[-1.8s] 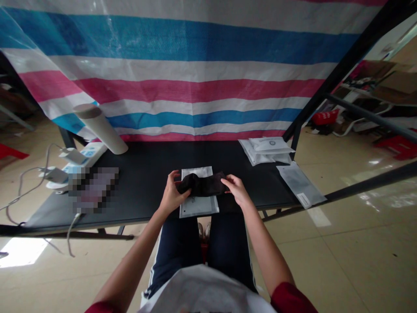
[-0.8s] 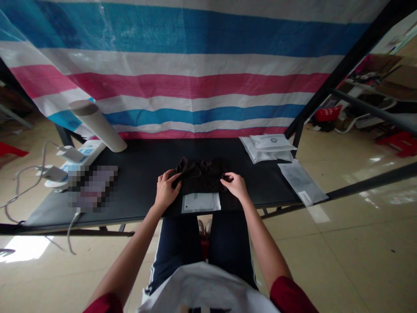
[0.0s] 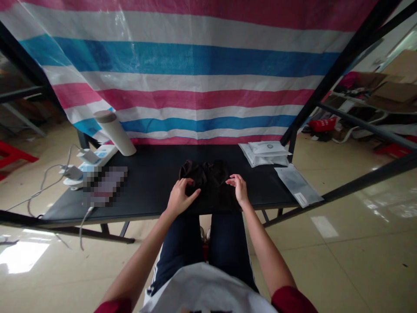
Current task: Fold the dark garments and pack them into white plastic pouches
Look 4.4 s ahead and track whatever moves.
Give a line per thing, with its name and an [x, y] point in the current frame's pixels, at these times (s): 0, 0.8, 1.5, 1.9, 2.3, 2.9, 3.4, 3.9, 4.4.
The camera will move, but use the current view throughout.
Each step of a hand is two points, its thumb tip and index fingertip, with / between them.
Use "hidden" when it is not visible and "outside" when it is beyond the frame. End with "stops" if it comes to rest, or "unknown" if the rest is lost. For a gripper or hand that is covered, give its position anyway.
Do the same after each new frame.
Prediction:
dark fabric garment: [205, 183] [197, 183] stops
left hand: [197, 189]/[194, 184] [181, 194]/[175, 185] [179, 194]/[173, 186] [179, 195]/[172, 186] [179, 195]/[171, 186] [179, 195]/[172, 186] [179, 195]/[172, 186] [179, 195]/[172, 186] [180, 195]/[167, 184]
right hand: [235, 176]/[230, 177] [217, 192]/[221, 179] [220, 190]/[220, 184] [220, 189]/[220, 184] [224, 185]/[224, 180] [227, 183]/[227, 178] [225, 184]/[224, 183] stops

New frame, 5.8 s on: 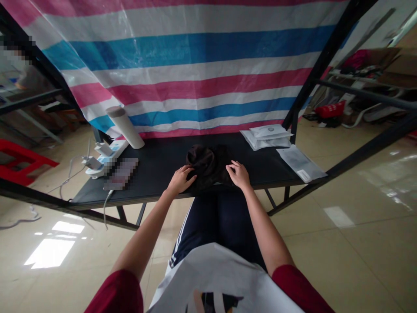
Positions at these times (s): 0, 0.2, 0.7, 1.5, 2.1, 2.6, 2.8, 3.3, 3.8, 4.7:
left hand: [197, 175]/[196, 169] [196, 178]/[194, 170] [194, 187]/[201, 179] [187, 176]/[186, 184] [190, 166]/[182, 163] [195, 166]/[193, 160] [193, 168]/[193, 163] [189, 181]/[195, 169] [191, 181]/[191, 181] [202, 177]/[193, 170]
right hand: [226, 167]/[226, 167] [226, 167]/[226, 167] [225, 175]/[224, 173] [231, 173]/[230, 179] [231, 165]/[234, 160] unknown

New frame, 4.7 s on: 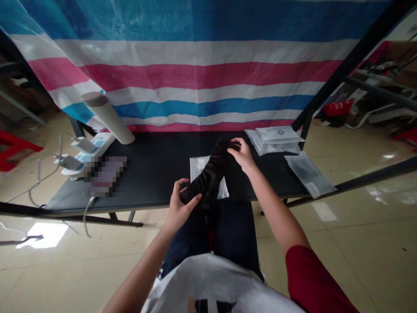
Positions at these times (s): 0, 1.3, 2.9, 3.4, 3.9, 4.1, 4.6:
dark fabric garment: [210, 174] [209, 172] [213, 174] [215, 176] [218, 178] [219, 179] hidden
left hand: [200, 193]/[190, 181] [208, 184]/[205, 185] [227, 191]/[219, 191] [224, 190]/[212, 188] [211, 178]/[213, 180] [210, 176]/[212, 178] [219, 181]/[220, 183]
right hand: [228, 151]/[231, 143] [218, 187]/[219, 173] [214, 174]/[218, 172] unknown

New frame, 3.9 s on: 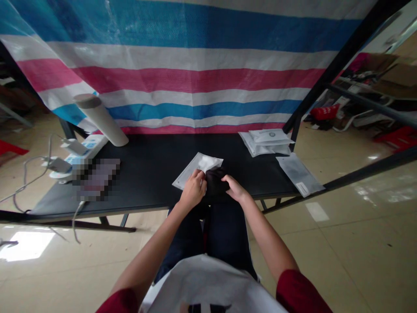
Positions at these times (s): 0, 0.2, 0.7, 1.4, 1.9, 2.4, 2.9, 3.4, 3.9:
white plastic pouch with logo: [197, 172] [198, 171] [200, 175] [200, 179] [197, 178] [194, 179] [200, 190] [219, 185] [272, 176]
left hand: [205, 179]/[207, 181] [204, 176]/[206, 179] [213, 182]/[213, 184] [217, 186]/[214, 176] [213, 200]/[213, 191] [211, 193]/[213, 196] [218, 209]/[221, 211] [201, 215]/[202, 219] [168, 177]/[166, 181]

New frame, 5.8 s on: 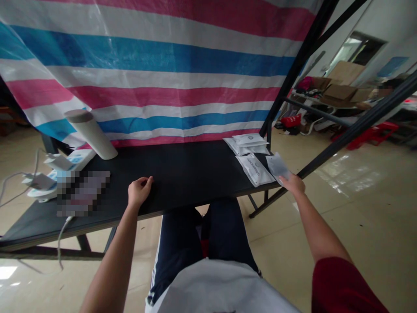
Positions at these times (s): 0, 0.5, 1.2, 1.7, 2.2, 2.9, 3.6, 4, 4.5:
frosted white plastic pouch with label: [278, 168] [268, 154] [199, 167] [192, 173] [190, 174] [183, 154] [184, 147] stops
left hand: [153, 178]/[152, 184] [152, 178]/[152, 183] [195, 153]/[195, 154] [195, 156]/[196, 157] [193, 157]/[195, 158] [185, 143]/[182, 140] [186, 148]/[183, 144] [184, 149]/[183, 145] [187, 149]/[188, 146]
right hand: [280, 177]/[288, 176] [276, 161]/[273, 162] [215, 167]/[214, 170] [201, 175]/[205, 169] [195, 155]/[193, 158] [198, 164]/[198, 167] [192, 150]/[191, 152] [191, 151]/[191, 154] [188, 158]/[189, 156]

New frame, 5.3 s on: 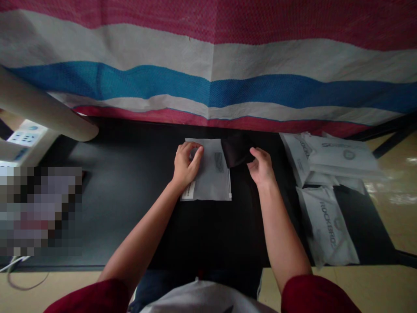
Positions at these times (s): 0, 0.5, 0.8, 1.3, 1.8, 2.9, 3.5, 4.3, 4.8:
frosted white plastic pouch with label: [207, 170] [214, 182] stops
dark fabric garment: [237, 149] [219, 162] [219, 157] [224, 155] [219, 152] [219, 161] [203, 157] stops
left hand: [203, 150]/[204, 149] [222, 181]/[214, 149] [220, 174]/[204, 138] [195, 154]/[189, 139] [194, 152]/[197, 146] [208, 167]/[209, 163] [172, 146]/[166, 136] [110, 133]/[134, 133] [114, 134]/[134, 131]
right hand: [250, 148]/[247, 153] [231, 156]/[233, 165] [233, 157]/[233, 155] [263, 145]/[257, 153] [245, 152]/[243, 145] [237, 155]/[240, 147] [242, 157]/[242, 145] [301, 146]/[280, 139] [294, 146]/[284, 140]

